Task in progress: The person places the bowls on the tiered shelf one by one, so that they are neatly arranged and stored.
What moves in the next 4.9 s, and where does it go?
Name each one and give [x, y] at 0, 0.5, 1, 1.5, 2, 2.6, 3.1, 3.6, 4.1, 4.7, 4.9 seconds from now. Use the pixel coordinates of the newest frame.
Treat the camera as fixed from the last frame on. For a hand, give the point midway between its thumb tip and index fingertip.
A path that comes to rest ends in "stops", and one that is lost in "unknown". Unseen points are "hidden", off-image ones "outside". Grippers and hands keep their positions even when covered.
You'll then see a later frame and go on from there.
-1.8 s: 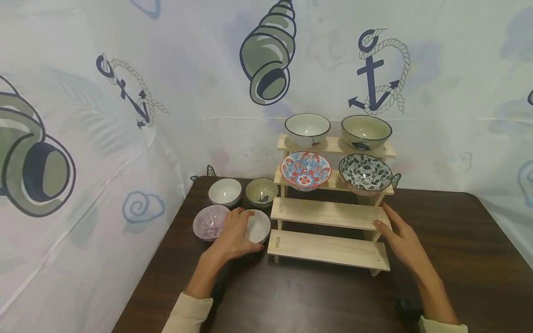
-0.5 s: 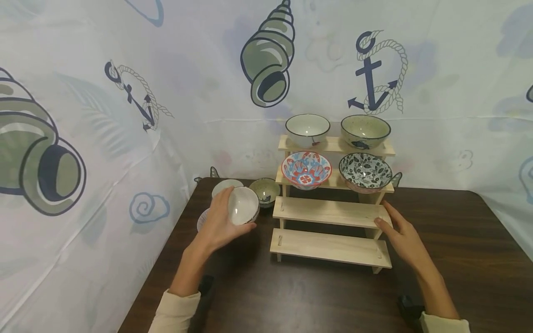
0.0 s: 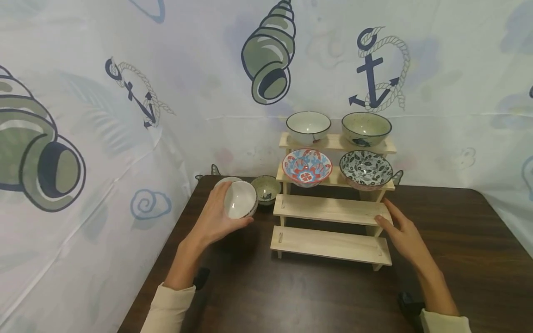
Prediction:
white bowl with dark rim: [239, 201] [244, 201] [252, 204] [260, 208] [271, 214] [283, 217] [295, 218] [304, 221] [316, 224] [327, 224] [330, 223]
left hand: [237, 200] [241, 202] [250, 205] [258, 209] [270, 215] [281, 219] [293, 220] [302, 224] [313, 227] [323, 228] [327, 227]

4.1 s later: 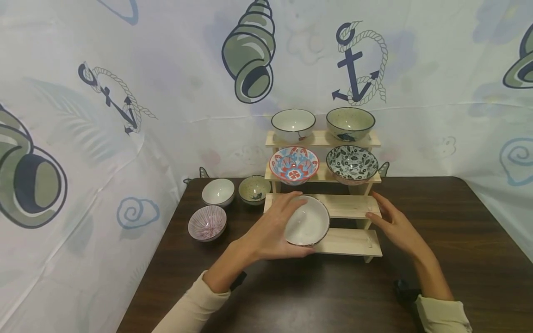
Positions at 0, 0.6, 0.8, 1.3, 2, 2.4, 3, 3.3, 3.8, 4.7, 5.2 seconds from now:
white bowl with dark rim: [306, 221] [316, 221] [319, 220] [326, 220] [336, 219] [342, 217] [347, 214] [348, 212] [351, 210] [355, 206] [356, 205]
left hand: [303, 225] [313, 225] [316, 224] [323, 224] [332, 223] [338, 221] [343, 218] [344, 215] [347, 214] [353, 210] [354, 207]

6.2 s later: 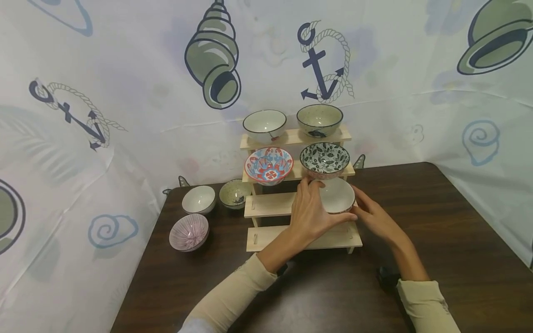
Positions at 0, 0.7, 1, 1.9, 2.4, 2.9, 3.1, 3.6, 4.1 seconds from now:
left hand: [331, 200] [323, 203] [319, 205] [304, 207] [292, 208] [285, 210] [283, 211] [274, 210] [264, 208]

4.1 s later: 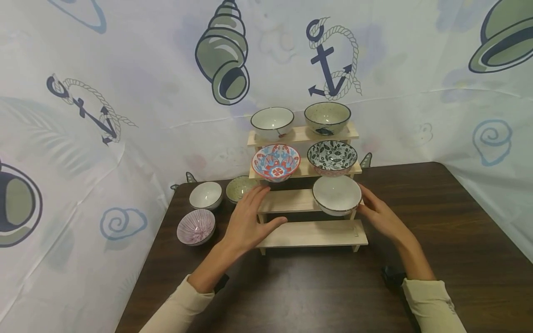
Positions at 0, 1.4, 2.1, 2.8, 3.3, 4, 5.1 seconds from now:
left hand: [271, 203] [245, 190] [241, 188] stops

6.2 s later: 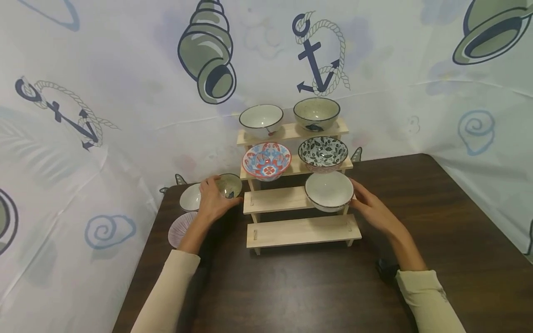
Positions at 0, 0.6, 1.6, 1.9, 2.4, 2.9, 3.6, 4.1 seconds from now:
small olive bowl with blue motif: [227, 187] [219, 187] [212, 193] [210, 194] [212, 197] [215, 200] [225, 203] [232, 206]
left hand: [223, 187] [215, 186] [209, 191] [208, 193] [211, 195] [213, 198] [224, 203] [231, 207]

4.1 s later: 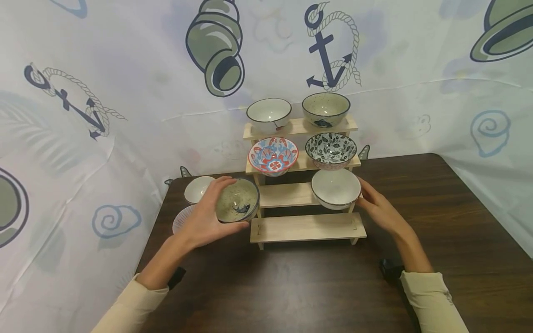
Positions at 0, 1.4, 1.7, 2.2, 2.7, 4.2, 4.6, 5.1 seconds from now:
small olive bowl with blue motif: [236, 202] [265, 206] [269, 205] [273, 203] [276, 200] [279, 191] stops
left hand: [236, 202] [263, 208] [267, 207] [271, 204] [273, 201] [273, 195] [272, 195] [266, 192]

